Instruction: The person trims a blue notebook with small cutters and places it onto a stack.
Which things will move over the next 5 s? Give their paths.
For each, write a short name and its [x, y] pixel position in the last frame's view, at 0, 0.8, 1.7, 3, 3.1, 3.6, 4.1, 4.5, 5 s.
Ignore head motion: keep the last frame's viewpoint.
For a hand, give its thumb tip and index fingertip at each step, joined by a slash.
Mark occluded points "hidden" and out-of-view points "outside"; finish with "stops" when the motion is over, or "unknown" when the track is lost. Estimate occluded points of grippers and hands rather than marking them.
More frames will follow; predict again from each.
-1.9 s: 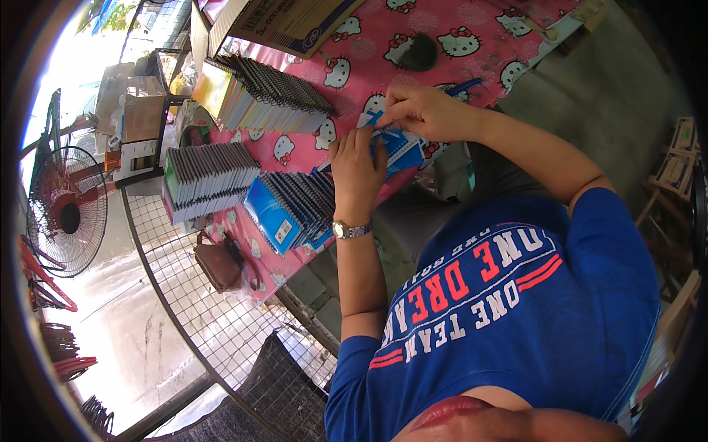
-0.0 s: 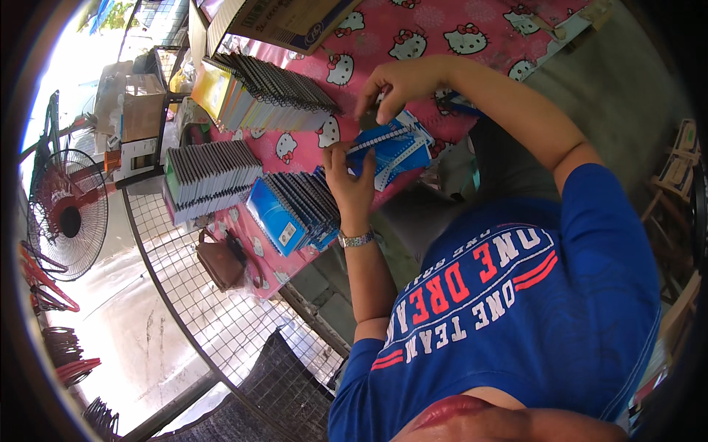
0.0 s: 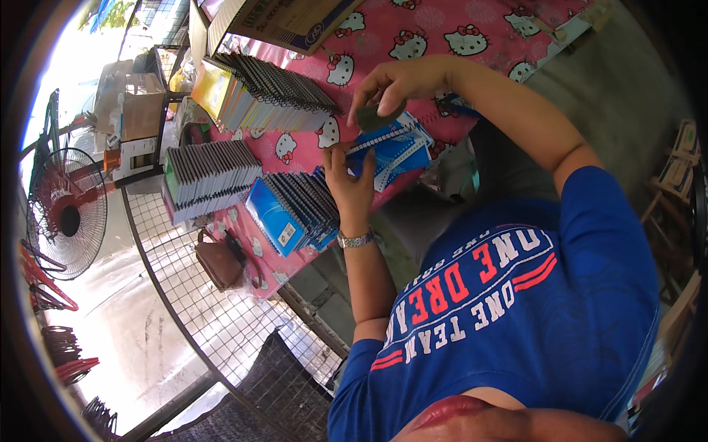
dark green pressing block: [374, 115] [429, 46] stops
blue-handled cutters: [456, 106] [456, 106] [389, 172] [470, 92] stops
blue spiral notebook: [382, 141] [381, 125] [346, 133] [271, 215] stops
blue spiral notebook: hidden [377, 156] [377, 156] [361, 178] [358, 166] [369, 152] [386, 148] [376, 152] [385, 141]
left hand: [371, 153]/[354, 144] [358, 145]/[350, 141] [335, 179]/[325, 172] [365, 192]/[343, 166] [356, 176]/[328, 157] [360, 170]/[322, 165] [399, 152]/[392, 137] [400, 141]/[387, 141] [399, 135]/[384, 130]
right hand: [391, 131]/[366, 130] [434, 64]/[417, 31] [394, 178]/[379, 167] [396, 148]/[379, 145] [390, 142]/[373, 135] [380, 151]/[377, 124] outside [421, 102]/[399, 91] [411, 126]/[396, 125]

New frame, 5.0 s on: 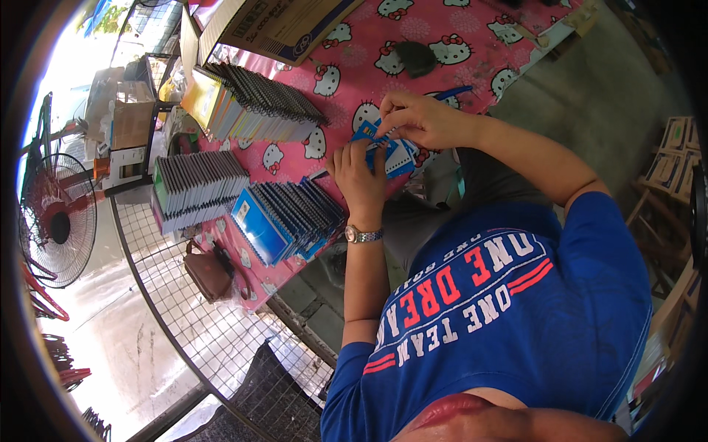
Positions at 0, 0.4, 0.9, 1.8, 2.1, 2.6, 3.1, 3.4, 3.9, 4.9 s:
dark green pressing block: [415, 59] [415, 59] [415, 59] [392, 131] [384, 126] [367, 132] [387, 64] [410, 52] stops
blue-handled cutters: [451, 94] [451, 94] [451, 94] [451, 94] [451, 94] [451, 94] [451, 94] [427, 118] [385, 169] [384, 198]
blue spiral notebook: [370, 150] [370, 151] [372, 156] [377, 154] [375, 154] [369, 152] [369, 141] [363, 138] [364, 140] [338, 147]
left hand: [383, 145]/[368, 141] [384, 144]/[369, 140] [382, 159]/[371, 144] [387, 156]/[370, 148] [386, 158]/[366, 144] [359, 160]/[342, 148] [349, 153]/[338, 151] [348, 156]/[339, 153] [344, 156]/[335, 154] [327, 184]/[315, 177]
right hand: [396, 135]/[380, 135] [393, 117]/[369, 120] [392, 153]/[374, 134] [413, 136]/[383, 135] [403, 133]/[375, 130] [389, 135]/[358, 139] [396, 79]/[383, 58] [438, 114]/[428, 78] [413, 156]/[400, 119] [397, 189]/[376, 170]

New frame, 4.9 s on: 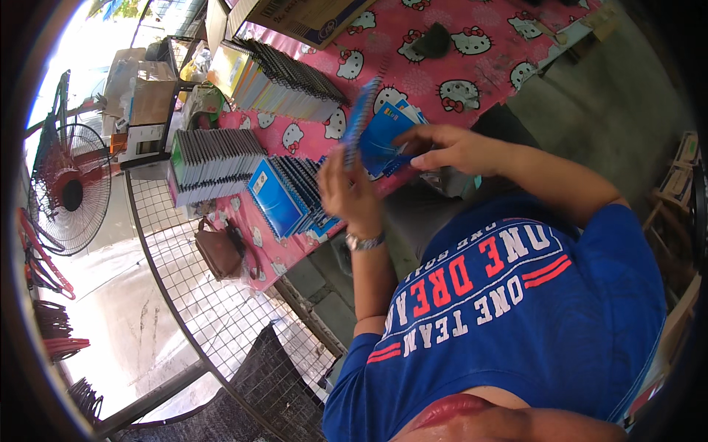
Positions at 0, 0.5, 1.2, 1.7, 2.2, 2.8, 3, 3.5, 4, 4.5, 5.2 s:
dark green pressing block: [433, 42] [433, 42] [433, 42] [433, 42] [433, 42] [433, 42] [433, 42] [433, 42] [433, 42] [433, 42] [414, 117]
blue-handled cutters: [407, 152] [480, 70] stops
blue spiral notebook: [361, 122] [275, 197] stops
blue spiral notebook: [386, 133] [377, 143] [376, 124] [387, 138] [395, 123] [400, 131] [391, 135] [398, 133] [396, 130] [399, 135] [402, 137]
left hand: [347, 156]/[336, 148] [264, 183]/[252, 166] [371, 142]/[343, 133] [380, 161]/[334, 159] [397, 142]/[374, 116] [416, 127]/[403, 125] [414, 124]/[400, 126] [406, 136]/[400, 126] [403, 134]/[398, 124] [409, 138]/[400, 123] [407, 140]/[390, 129]
right hand: [416, 166]/[396, 148] [421, 150]/[395, 129] [388, 116]/[378, 92] [402, 139]/[390, 107] [406, 139]/[397, 108] [485, 10]/[482, 0] [486, 20]/[484, 3] [428, 113]/[412, 111] [433, 109]/[415, 112] [421, 123]/[407, 110] [426, 116]/[407, 117]

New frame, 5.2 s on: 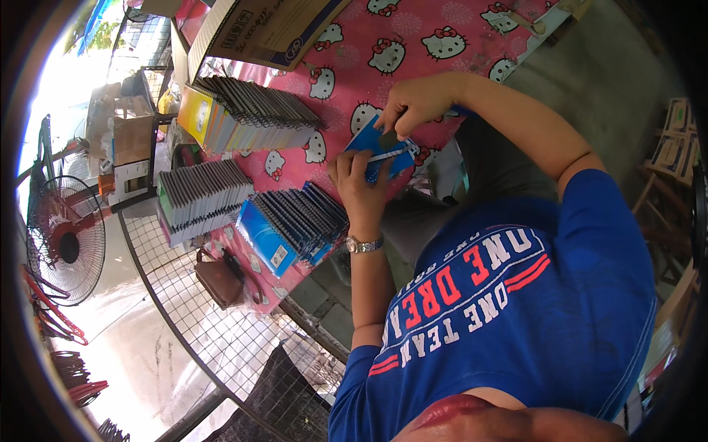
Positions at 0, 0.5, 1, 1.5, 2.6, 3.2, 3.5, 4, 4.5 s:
dark green pressing block: [389, 138] [374, 123] [361, 139] [365, 112] [400, 64] stops
blue-handled cutters: [460, 110] [460, 110] hidden hidden [381, 201] [448, 105] stops
blue spiral notebook: [381, 159] [375, 158] [372, 153] [369, 152] [341, 132] [254, 244] stops
blue spiral notebook: [366, 139] [366, 139] [366, 139] [366, 139] [366, 139] [366, 139] [366, 139] [366, 147] [371, 167]
left hand: [386, 160]/[367, 152] [364, 161]/[349, 154] [361, 159]/[347, 151] [358, 161]/[343, 154] [336, 186]/[325, 175] [251, 274]/[246, 274] [248, 276]/[242, 275] [393, 158]/[381, 145] [389, 185]/[385, 165]
right hand: [401, 136]/[383, 137] [395, 140]/[374, 135] [375, 141]/[353, 139] [377, 137]/[360, 126] [390, 203]/[361, 174] [448, 85]/[438, 68] outside outside [415, 57]/[407, 44]

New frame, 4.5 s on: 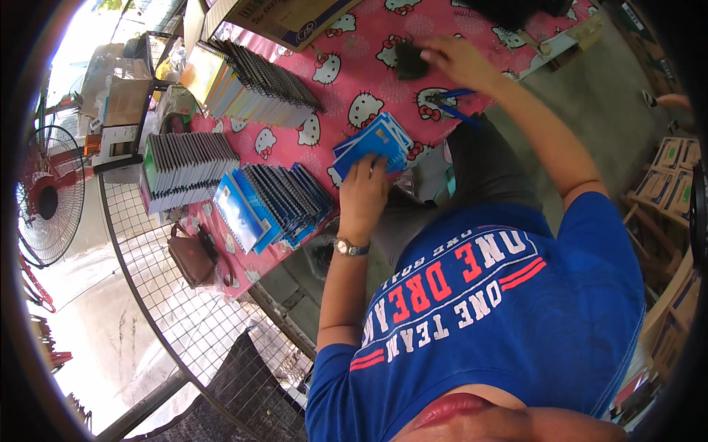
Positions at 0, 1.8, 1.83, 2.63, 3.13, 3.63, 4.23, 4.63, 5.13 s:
dark green pressing block: [409, 61] [409, 61] [409, 61] [393, 120] [364, 128] [349, 127] [394, 69] [394, 69] [364, 133]
blue spiral notebook: [368, 151] [371, 142] [370, 144] [374, 155] [367, 152] [365, 149] [357, 142] [354, 147] [382, 142]
left hand: [380, 174]/[380, 154] [385, 155]/[376, 140] [384, 154]/[375, 141] [378, 159]/[362, 142] [352, 161]/[339, 148] [355, 157]/[338, 146] [357, 149]/[346, 145] [354, 152]/[345, 148] [370, 150]/[354, 142]
right hand: [426, 56]/[420, 43] [391, 151]/[377, 128] [392, 138]/[378, 115] [404, 136]/[378, 135] [379, 138]/[358, 138] [365, 133]/[343, 133] [371, 142]/[364, 126] [362, 136]/[357, 124] [378, 122]/[361, 123]

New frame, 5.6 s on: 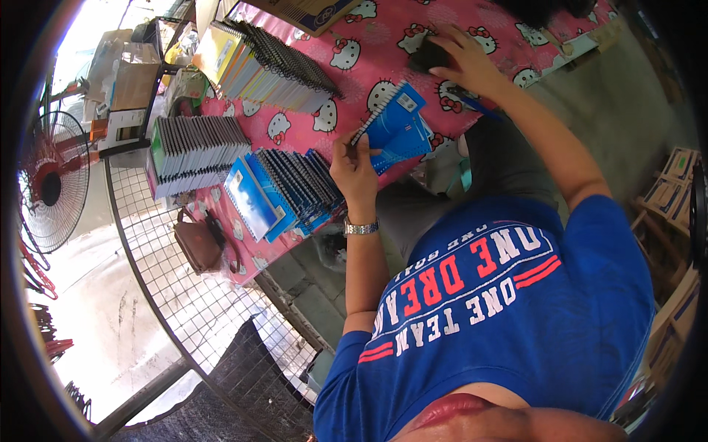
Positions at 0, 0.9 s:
blue-handled cutters: [470, 103] [412, 185]
blue spiral notebook: [388, 116] [371, 113]
left hand: [368, 136]/[358, 132] [355, 152]/[348, 144]
right hand: [435, 77]/[430, 46] [392, 168]/[377, 156]

